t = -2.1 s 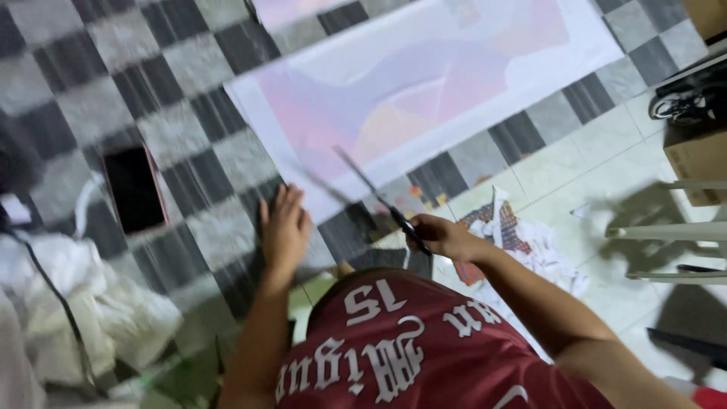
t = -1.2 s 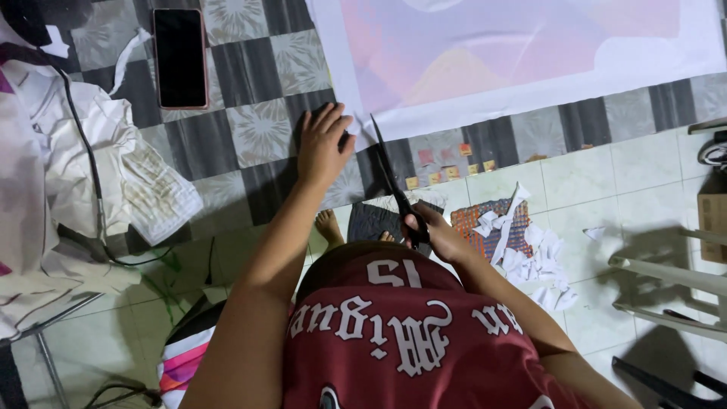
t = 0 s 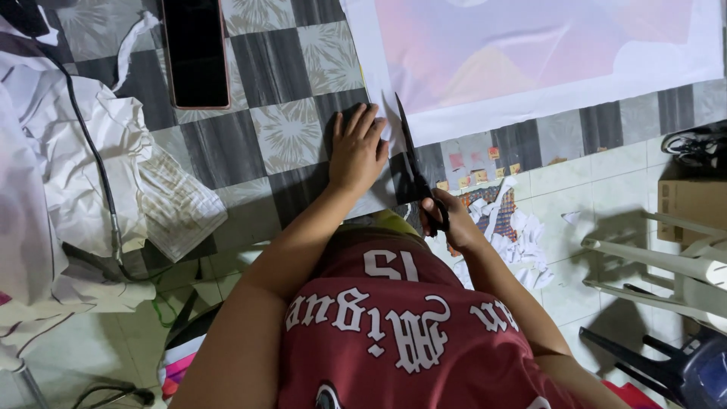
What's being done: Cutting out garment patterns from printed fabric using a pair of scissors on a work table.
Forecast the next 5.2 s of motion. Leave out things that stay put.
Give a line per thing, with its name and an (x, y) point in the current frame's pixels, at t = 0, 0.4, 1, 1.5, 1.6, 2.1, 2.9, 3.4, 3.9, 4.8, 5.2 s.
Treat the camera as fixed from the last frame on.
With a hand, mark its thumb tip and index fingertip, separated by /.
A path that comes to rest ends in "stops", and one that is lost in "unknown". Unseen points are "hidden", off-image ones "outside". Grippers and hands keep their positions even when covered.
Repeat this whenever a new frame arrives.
black scissors: (418, 176) (414, 176) (408, 145) (407, 129) (406, 123) (404, 115) (396, 75) (392, 57) (388, 25) (394, 23) (464, 139)
white fabric strip: hidden hidden hidden hidden hidden hidden (364, 34) (364, 34) (364, 34) (366, 44) (410, 126)
left hand: (386, 142)/(384, 121) (387, 140)/(384, 120) (389, 141)/(385, 120) (387, 140)/(384, 122) (385, 141)/(384, 122) (383, 146)/(383, 124) (384, 139)/(382, 120) (385, 136)/(382, 120) (383, 135)/(384, 115) (382, 135)/(381, 132) (439, 178)/(447, 170)
right hand: (419, 198)/(417, 207) (412, 202)/(415, 211) (405, 168)/(407, 183) (407, 149)/(406, 167) (404, 142)/(402, 161) (400, 136)/(405, 155) (395, 92)/(399, 119) (386, 76)/(397, 101) (384, 35)/(388, 68) (387, 75)/(395, 72) (454, 189)/(461, 169)

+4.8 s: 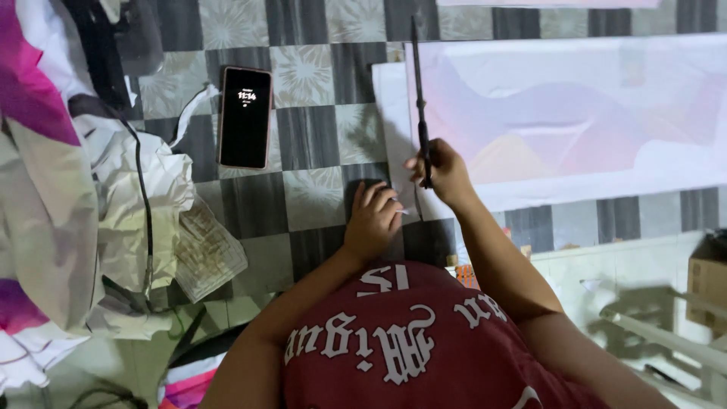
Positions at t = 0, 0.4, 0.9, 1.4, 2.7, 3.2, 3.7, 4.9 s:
black scissors: (423, 119) (478, 224) (685, 309) (715, 232) (715, 221) outside outside outside
white fabric strip: (394, 136) (425, 220) hidden hidden hidden hidden hidden hidden
left hand: (400, 212)/(400, 208) (448, 264)/(457, 259) (490, 179)/(499, 153) (505, 159)/(496, 123) (507, 155)/(500, 122) (508, 155)/(501, 121) (533, 150)/(503, 120) (514, 152)/(488, 123)
right hand: (411, 163)/(419, 158) (463, 270)/(472, 252) (655, 326)/(655, 325) (709, 250)/(699, 262) (707, 242)/(706, 254) outside/(717, 238) (723, 224)/(721, 236) outside

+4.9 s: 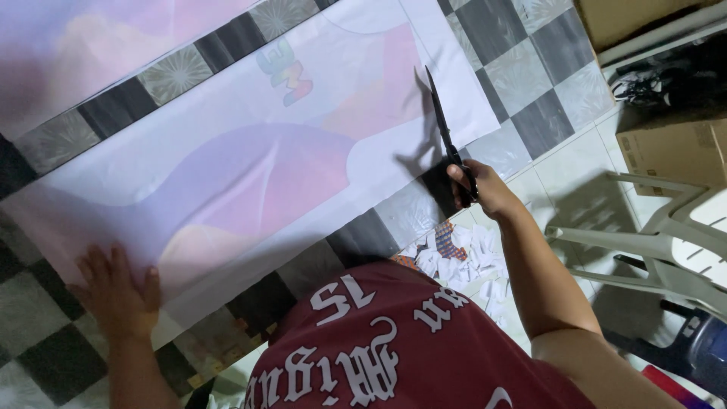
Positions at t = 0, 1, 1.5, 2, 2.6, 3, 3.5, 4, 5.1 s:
black scissors: (450, 145) (442, 124) (435, 98) (430, 80) (421, 50) (418, 43) (436, 31) (504, 167) (460, 225)
pastel printed fabric panel: (259, 165) (259, 165) (259, 165) (259, 165) (259, 165) (259, 165) (259, 165) (259, 165) (131, 286)
white fabric strip: (460, 68) (460, 68) (460, 68) (460, 68) (460, 68) (460, 68) (460, 68) (468, 148) hidden
left hand: (150, 268)/(114, 246) (151, 269)/(112, 245) (151, 268)/(113, 244) (152, 269)/(114, 244) (150, 266)/(114, 243) (150, 267)/(113, 244) (148, 275)/(110, 250) (141, 282)/(103, 254) (137, 271)/(74, 277)
right hand: (450, 167)/(458, 179) (440, 149)/(453, 159) (434, 118)/(447, 136) (427, 97)/(439, 120) (420, 66)/(431, 92) (413, 61)/(427, 81) (425, 74)/(443, 69) (490, 216)/(505, 199) (470, 257)/(476, 250)

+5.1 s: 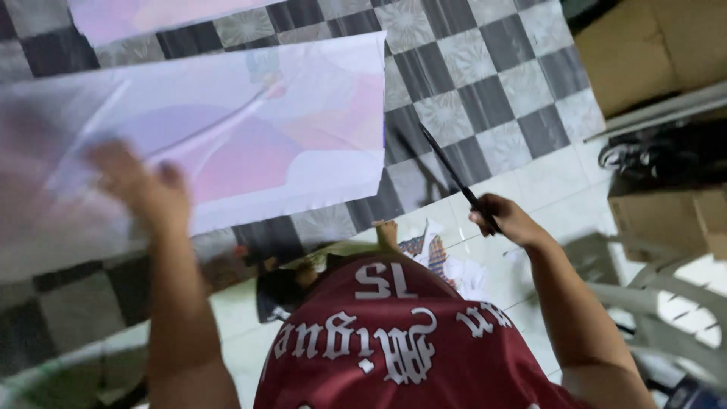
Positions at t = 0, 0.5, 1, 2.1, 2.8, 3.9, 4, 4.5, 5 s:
black scissors: (463, 189) (452, 93) (450, 30) (448, 24) (448, 24) (443, 30) (443, 32) (443, 26) (468, 62)
pastel printed fabric panel: (170, 148) (302, 173) (302, 173) (266, 159) (247, 166) (257, 145) stops
left hand: (166, 164)/(117, 140) (379, 192)/(354, 173) (381, 188)/(373, 186) (384, 185)/(382, 183) (382, 174)/(378, 175) (388, 176)/(382, 175) (386, 177)/(382, 176) (381, 181)/(378, 185) (388, 175)/(380, 174)
right hand: (469, 216)/(475, 216) (470, 104)/(477, 106) (472, 62)/(480, 42) (366, 42)/(372, 37) (366, 35)/(365, 34) (467, 56)/(470, 39) (472, 67)/(474, 47) (471, 59)/(473, 39) (491, 66)/(492, 71)

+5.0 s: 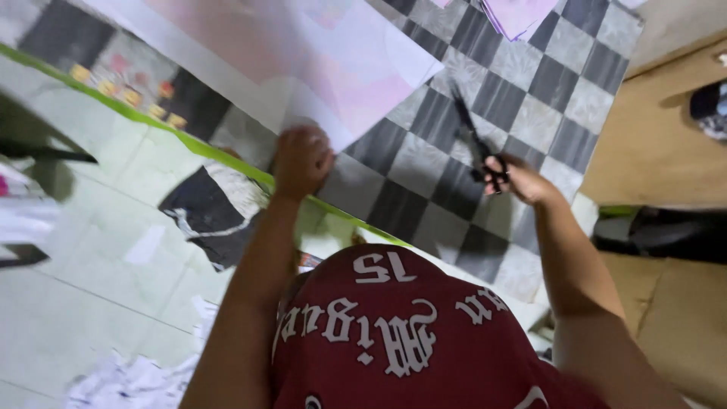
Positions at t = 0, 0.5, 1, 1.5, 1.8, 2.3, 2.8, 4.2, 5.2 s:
black scissors: (477, 143) (464, 136) (456, 127) (455, 125) (457, 125) (448, 128) (433, 119) (413, 115) (386, 84)
left hand: (333, 151)/(328, 144) (350, 158)/(336, 136) (351, 159)/(336, 141) (351, 160)/(336, 141) (350, 160)/(335, 141) (348, 161)/(333, 142) (346, 161)/(331, 142) (343, 161)/(328, 141) (287, 155)/(296, 125)
right hand: (487, 158)/(488, 169) (481, 148)/(475, 159) (472, 136)/(466, 149) (470, 135)/(467, 146) (469, 138)/(470, 146) (461, 137)/(460, 149) (441, 129)/(441, 143) (414, 123)/(416, 139) (385, 97)/(387, 117)

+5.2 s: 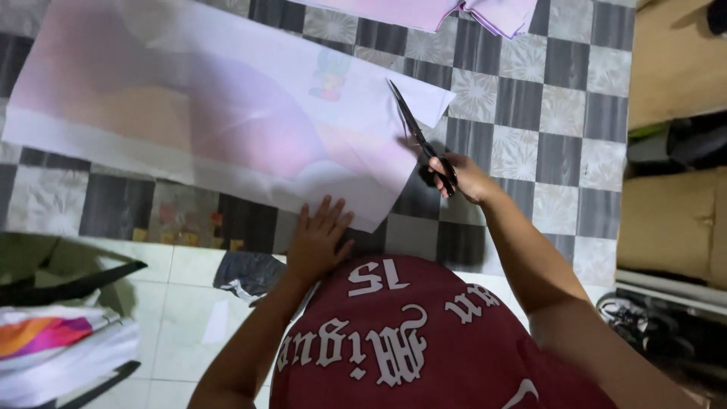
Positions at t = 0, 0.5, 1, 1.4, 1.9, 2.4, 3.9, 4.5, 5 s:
black scissors: (423, 142) (412, 135) (404, 123) (399, 122) (427, 65) (501, 226) (442, 229) (440, 221) (441, 222)
curved white fabric scrap: (427, 102) (427, 102) (427, 102) (427, 102) (415, 95) (489, 238) hidden hidden hidden
left hand: (354, 241)/(354, 212) (352, 231)/(350, 203) (352, 227)/(350, 195) (352, 224)/(350, 194) (352, 236)/(350, 208) (362, 243)/(357, 214) (381, 225)/(377, 221) stops
right hand: (429, 158)/(432, 171) (415, 158)/(423, 167) (404, 142)/(409, 152) (398, 146)/(403, 153) (429, 112)/(444, 87) (517, 267)/(523, 249) (463, 250)/(469, 250) (457, 243)/(467, 242) (460, 246)/(470, 240)

